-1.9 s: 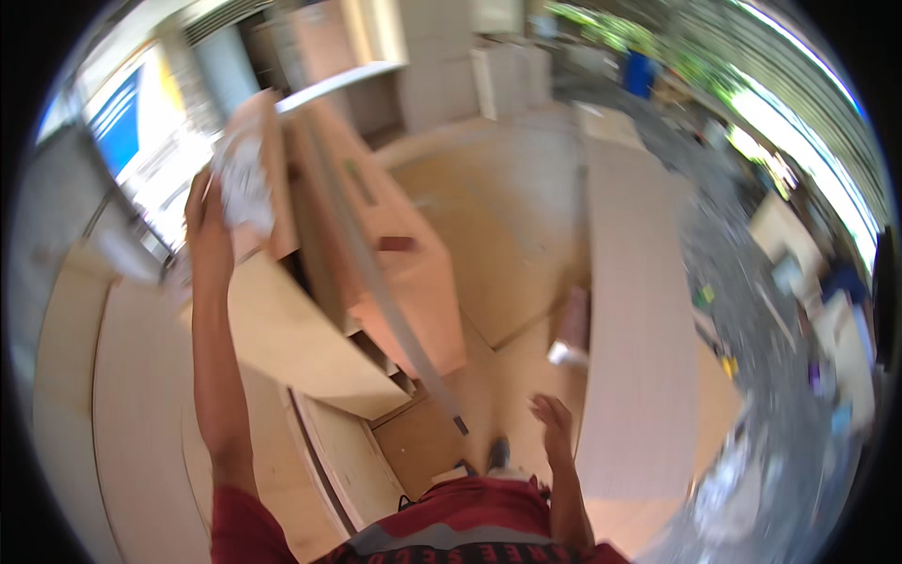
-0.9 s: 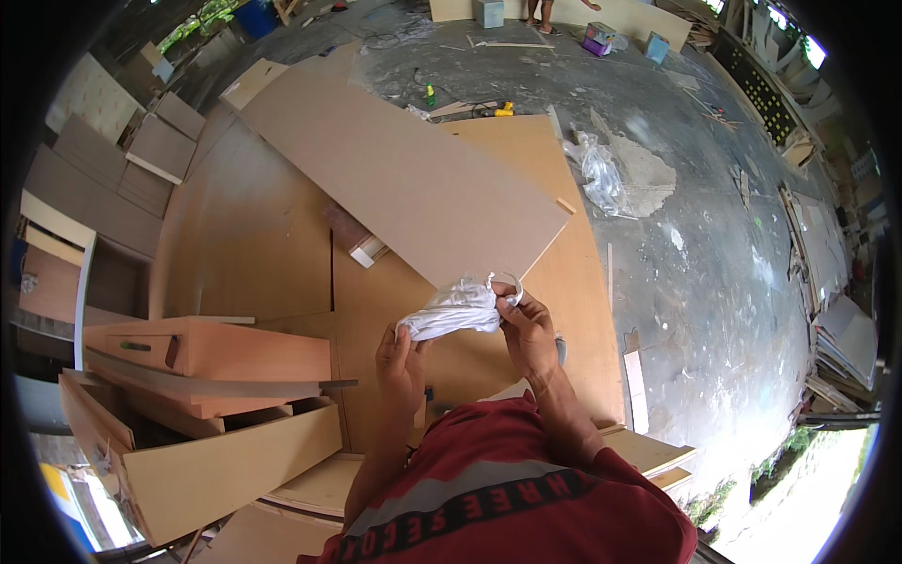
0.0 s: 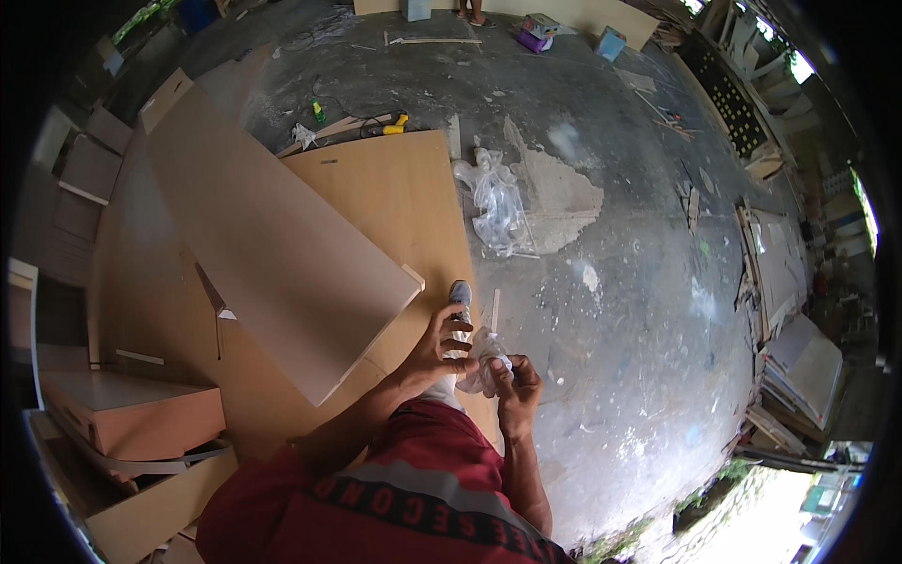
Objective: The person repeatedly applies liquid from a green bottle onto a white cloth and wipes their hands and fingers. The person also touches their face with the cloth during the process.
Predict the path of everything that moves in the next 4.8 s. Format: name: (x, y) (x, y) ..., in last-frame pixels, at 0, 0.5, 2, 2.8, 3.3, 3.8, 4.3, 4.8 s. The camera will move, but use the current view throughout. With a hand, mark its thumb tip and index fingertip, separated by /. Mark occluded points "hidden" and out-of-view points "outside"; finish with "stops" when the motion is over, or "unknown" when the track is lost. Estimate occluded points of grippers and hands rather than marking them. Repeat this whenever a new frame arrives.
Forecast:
white cloth: (486, 361) (475, 138) (341, 100) (329, 114) (293, 90) (251, 95) (250, 114) (248, 121)
green plastic bottle with yellow label: (318, 111) (318, 111) (318, 111) (322, 114) (273, 99) (272, 120) (264, 130) (261, 132)
left hand: (474, 367)/(460, 309) (458, 128)/(467, 134) (315, 153)/(321, 155) (351, 127)/(359, 126) (312, 103)/(278, 120) (285, 120)/(273, 132) (276, 132)/(261, 139) (272, 137)/(259, 143)
right hand: (496, 362)/(496, 366) (511, 119)/(498, 121) (339, 103)/(342, 99) (328, 117)/(326, 114) (299, 88)/(288, 95) (248, 97)/(246, 102) (253, 108)/(244, 122) (254, 115)/(238, 131)

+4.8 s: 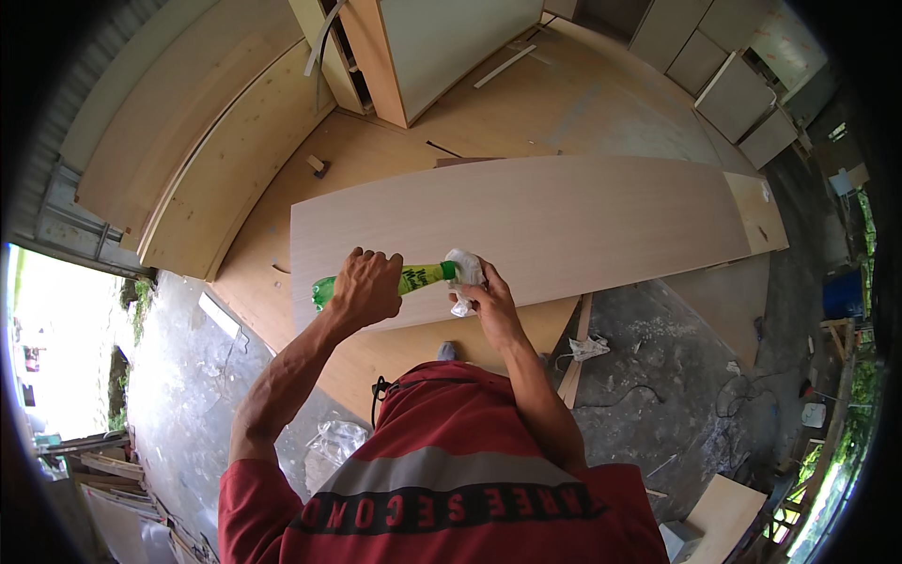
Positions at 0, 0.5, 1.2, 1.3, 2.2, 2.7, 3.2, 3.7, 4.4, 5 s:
white cloth: (465, 276) (463, 281) (466, 280) (467, 280) (472, 273) (461, 274) (429, 268) (426, 253) (509, 259) (522, 250)
green plastic bottle with yellow label: (388, 283) (385, 282) (388, 283) (388, 282) (399, 291) (383, 289) (359, 310) (379, 305) (512, 272) (518, 269)
left hand: (391, 294)/(386, 276) (386, 297)/(382, 277) (391, 295)/(386, 275) (390, 294)/(386, 273) (400, 302)/(397, 283) (394, 298)/(391, 281) (386, 308)/(385, 296) (406, 306)/(396, 289) (413, 379)/(415, 381) (421, 395)/(426, 397)
right hand: (465, 288)/(463, 258) (463, 297)/(463, 258) (463, 300)/(465, 259) (464, 300)/(466, 258) (470, 300)/(471, 258) (458, 295)/(459, 256) (439, 280)/(432, 256) (419, 263)/(418, 251) (508, 271)/(511, 256) (520, 259)/(525, 247)

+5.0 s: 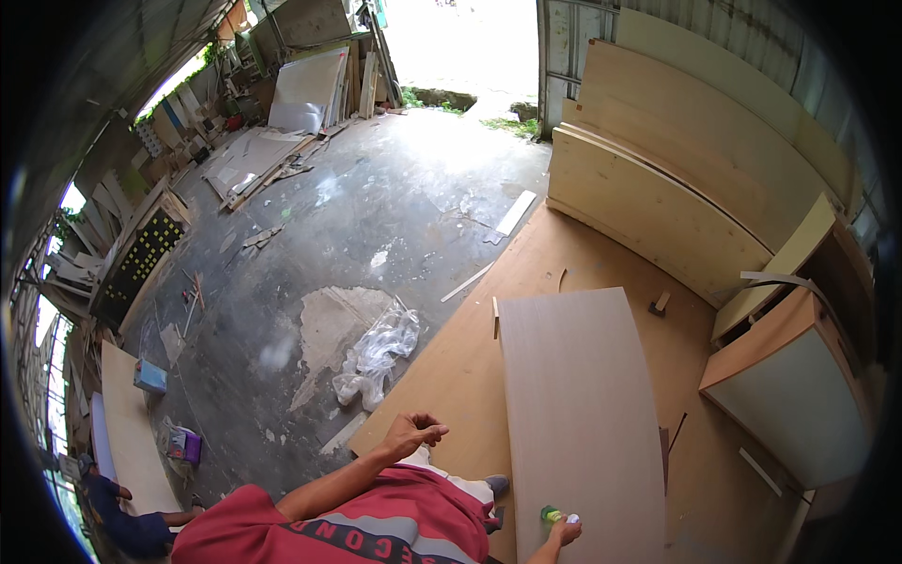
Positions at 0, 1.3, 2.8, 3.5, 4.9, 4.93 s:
white cloth: (572, 520) (328, 320) (357, 269) (331, 268) (352, 276) (348, 273)
green plastic bottle with yellow label: (554, 517) hidden hidden (483, 473) stops
left hand: (444, 428)/(441, 431) (315, 325)/(341, 319) (347, 267)/(350, 278) (320, 267)/(327, 275) (344, 284)/(345, 286) (340, 280)/(341, 282)
right hand: (563, 518)/(574, 523) (324, 323)/(321, 317) (345, 271)/(349, 268) (352, 252)/(341, 257) (383, 268)/(364, 267) (373, 267)/(359, 266)

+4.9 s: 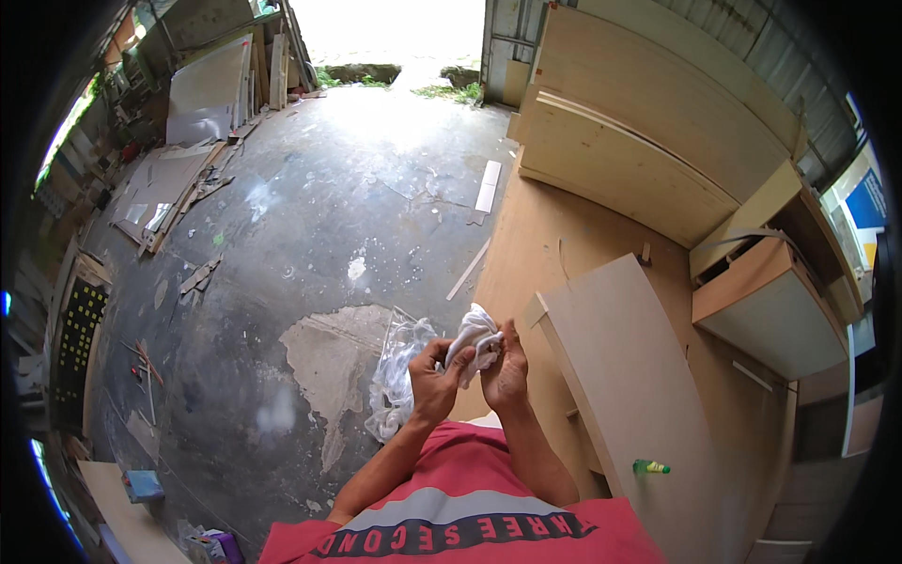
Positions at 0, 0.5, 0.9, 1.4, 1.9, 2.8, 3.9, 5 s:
white cloth: (476, 338) (482, 358) (472, 352) (481, 360) (458, 326) (473, 354) (473, 339) (435, 350)
left hand: (472, 352)/(466, 352) (475, 365)/(473, 366) (458, 359)/(442, 326) (449, 358)/(450, 322) (419, 360)/(462, 342) (401, 353)/(462, 338) (409, 349)/(467, 345) (433, 354)/(456, 325)
right hand: (510, 323)/(484, 324) (514, 320)/(495, 334) (481, 342)/(475, 336) (497, 347)/(495, 335) (454, 348)/(456, 328) (482, 337)/(473, 332) (492, 315)/(476, 320) (437, 358)/(431, 350)

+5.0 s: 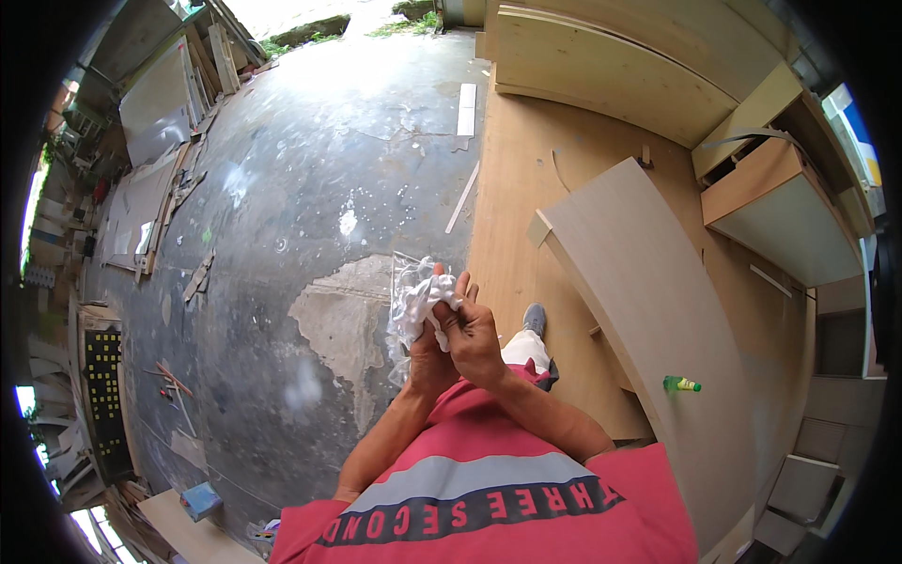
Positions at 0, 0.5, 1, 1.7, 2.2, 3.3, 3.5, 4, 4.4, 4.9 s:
white cloth: (427, 303) (439, 291) (504, 302) (629, 340) (594, 331) (738, 348) stops
green plastic bottle with yellow label: (681, 384) (681, 384) (681, 384) (681, 384) (681, 384) (747, 410) (751, 410) (759, 413) (757, 417) (755, 420)
left hand: (423, 309)/(445, 269) (465, 299)/(431, 256) (517, 318)/(512, 308) (635, 336)/(629, 326) (603, 327)/(594, 310) (726, 367)/(751, 341) (726, 367)/(754, 345) (722, 367)/(748, 343) (725, 371)/(746, 340) (736, 319)/(746, 336)
right hand: (430, 312)/(423, 303) (477, 291)/(446, 284) (557, 303)/(552, 283) (652, 356)/(649, 346) (644, 390)/(668, 385) (740, 406)/(739, 403) (744, 406)/(741, 404) stops

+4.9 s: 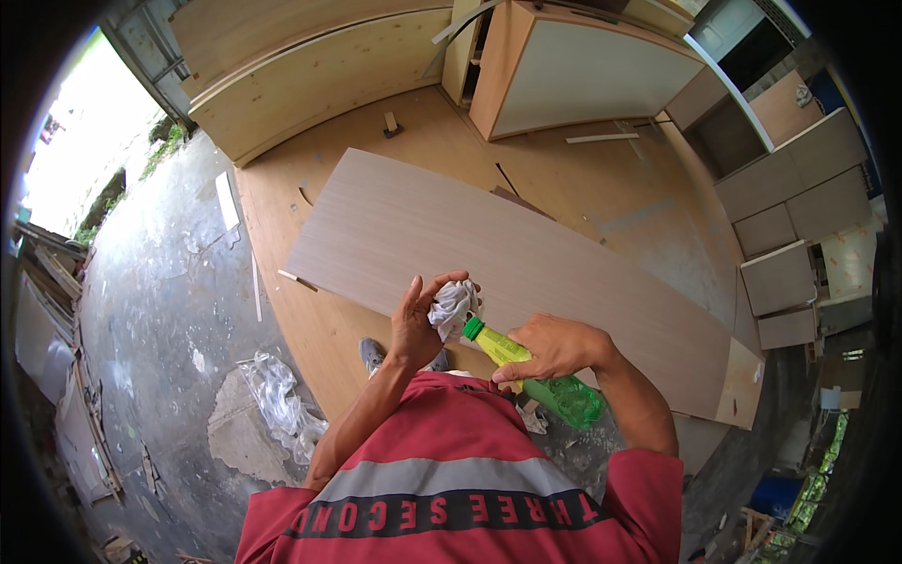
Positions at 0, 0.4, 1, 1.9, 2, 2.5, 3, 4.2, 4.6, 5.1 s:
white cloth: (452, 306) (455, 303) (449, 302) (448, 301) (447, 298) (448, 294) (447, 294) (323, 364) (345, 344) (367, 285)
green plastic bottle with yellow label: (533, 372) (527, 371) (525, 359) (524, 350) (519, 355) (516, 351) (519, 351) (518, 333) (517, 333) (518, 318)
left hand: (416, 277)/(464, 274) (414, 273)/(466, 277) (421, 272)/(455, 272) (426, 267)/(452, 276) (425, 266)/(449, 276) (429, 265)/(453, 273) (428, 264)/(453, 273) (304, 346)/(327, 365) (344, 335)/(352, 341) (342, 275)/(365, 266)
right hand: (493, 381)/(525, 359) (488, 384)/(518, 361) (488, 364)/(518, 349) (483, 353)/(517, 340) (482, 358)/(515, 343) (477, 355)/(511, 340) (480, 358)/(510, 343) (514, 329)/(523, 327) (512, 332)/(525, 336) (427, 283)/(412, 258)

